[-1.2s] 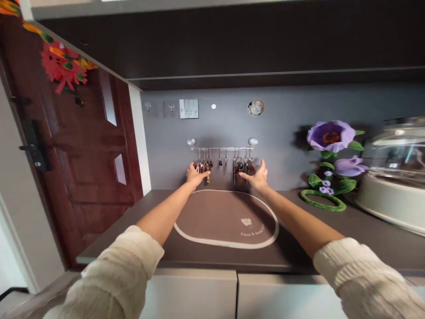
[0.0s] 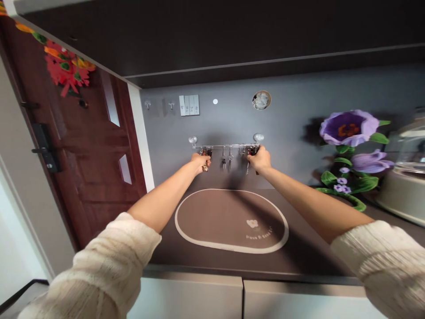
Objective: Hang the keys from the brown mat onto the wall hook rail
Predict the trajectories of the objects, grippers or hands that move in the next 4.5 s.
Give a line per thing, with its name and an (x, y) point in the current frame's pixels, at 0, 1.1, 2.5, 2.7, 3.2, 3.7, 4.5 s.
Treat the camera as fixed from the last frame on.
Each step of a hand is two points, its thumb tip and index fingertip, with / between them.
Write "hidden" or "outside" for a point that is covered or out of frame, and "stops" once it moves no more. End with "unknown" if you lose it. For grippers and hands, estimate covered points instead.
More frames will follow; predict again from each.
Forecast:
keychain with brown strap: (206, 161) (206, 213) stops
bunch of keys with red and black fobs: (252, 154) (237, 213) stops
left hand: (210, 159)/(208, 158) (213, 187)/(211, 178) (209, 192)/(210, 186) (209, 185)/(208, 181) (195, 163)/(195, 187) (193, 174)/(192, 198) (212, 190)/(213, 191)
right hand: (249, 157)/(254, 149) (241, 174)/(241, 174) (243, 193)/(242, 193) (244, 190)/(242, 188) (243, 163)/(248, 189) (246, 173)/(249, 197) (223, 189)/(223, 190)

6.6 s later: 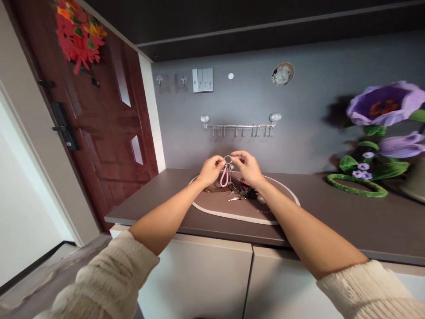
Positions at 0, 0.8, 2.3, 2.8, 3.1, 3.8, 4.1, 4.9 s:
keychain with pink loop strap: (225, 175) (220, 171) (210, 149) stops
keychain with brown strap: (217, 189) (217, 189) (217, 189) (217, 189) (217, 189) (228, 185) (228, 186) (226, 184)
left hand: (226, 161)/(225, 165) (219, 159)/(221, 161) (201, 153)/(203, 157) (208, 156)/(210, 158) (219, 166)/(221, 164) (232, 189)/(232, 184) (230, 189)/(233, 187) (223, 178)/(226, 181)
right hand: (231, 158)/(232, 155) (226, 158)/(227, 160) (215, 141)/(215, 141) (219, 145)/(219, 142) (230, 149)/(228, 147) (238, 176)/(237, 178) (239, 176)/(237, 177) (234, 172)/(234, 174)

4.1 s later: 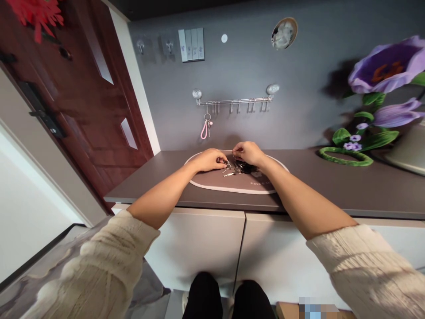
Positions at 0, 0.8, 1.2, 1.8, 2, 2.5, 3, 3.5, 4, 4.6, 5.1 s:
keychain with brown strap: (224, 164) (222, 162) (218, 159) (215, 156) (216, 157) (218, 157) (216, 155) (213, 145) (206, 123) stops
left hand: (226, 166)/(229, 164) (219, 156)/(222, 159) (218, 150)/(219, 153) (219, 148)/(221, 148) (223, 148)/(223, 148) (225, 145)/(225, 146) (223, 141)/(222, 142) (215, 133)/(216, 134) unknown
right hand: (235, 153)/(233, 155) (230, 149)/(229, 151) (223, 152)/(226, 153) (228, 142)/(229, 146) (229, 140)/(230, 144) (227, 140)/(229, 144) (226, 142)/(228, 145) (223, 130)/(226, 133) (217, 117)/(216, 115) (216, 117)/(214, 114) (219, 119)/(216, 119)

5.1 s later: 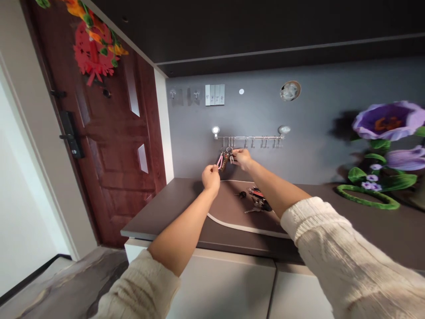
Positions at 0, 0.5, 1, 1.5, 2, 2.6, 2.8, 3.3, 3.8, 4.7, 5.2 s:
small black-headed key: (242, 194) (242, 194) (242, 194) (241, 192) (240, 191) (244, 185) (244, 185) (246, 182) (246, 179) (233, 152) (230, 152)
left hand: (215, 165)/(219, 168) (234, 167)/(236, 167) (241, 190)/(246, 191) (244, 193)/(245, 197) (242, 185)/(243, 188) (243, 176)/(241, 178) (243, 175)/(241, 177) (244, 176)/(243, 176) (241, 174)/(242, 176) (229, 170)/(232, 171) (227, 169)/(230, 170)
right hand: (234, 153)/(232, 153) (245, 167)/(244, 167) (251, 191)/(249, 192) (251, 193)/(248, 193) (250, 193)/(247, 193) (245, 182)/(245, 183) (245, 180)/(246, 182) (248, 177)/(249, 180) (248, 174)/(248, 176) (236, 149)/(236, 149) (233, 149)/(234, 148)

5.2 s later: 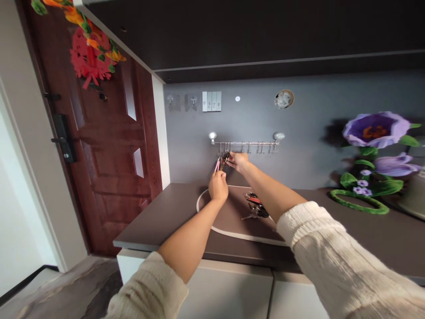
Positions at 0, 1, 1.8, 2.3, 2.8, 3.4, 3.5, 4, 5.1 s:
silver keys on small ring: (248, 217) (248, 217) (248, 217) (251, 214) (242, 204) (244, 195) (243, 195) (249, 190) (251, 196)
left hand: (223, 174)/(227, 175) (230, 178)/(232, 180) (252, 216)/(249, 212) (246, 217)/(247, 214) (235, 202)/(236, 203) (238, 189)/(242, 188) (239, 188)/(243, 186) (241, 185)/(246, 182) (247, 187)/(248, 188)
right hand: (230, 154)/(231, 154) (235, 156)/(234, 156) (258, 188)/(256, 189) (257, 191)/(254, 191) (252, 192)/(249, 193) (249, 191)/(245, 190) (248, 191)/(244, 189) (252, 188)/(251, 188) (255, 188)/(253, 189)

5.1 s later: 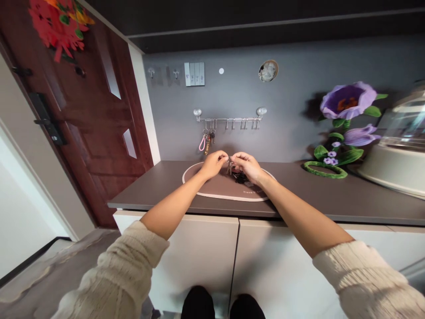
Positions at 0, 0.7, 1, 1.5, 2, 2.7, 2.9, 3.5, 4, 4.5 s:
silver keys on small ring: (230, 165) (228, 160) (224, 155) (218, 141) (217, 133) (216, 135) stops
left hand: (227, 158)/(229, 159) (227, 155)/(227, 156) (222, 152)/(223, 153) (210, 149)/(212, 150) (212, 152)/(214, 153) (212, 152)/(214, 153) (211, 152)/(214, 153) (213, 154)/(215, 155) (229, 156)/(231, 157) (227, 164)/(229, 165)
right hand: (233, 158)/(233, 159) (231, 155)/(230, 158) (226, 151)/(226, 153) (219, 138)/(220, 140) (220, 130)/(219, 128) (220, 130)/(220, 130) (220, 132)/(220, 132) (224, 133)/(223, 134) (241, 142)/(241, 144) (242, 152)/(241, 154)

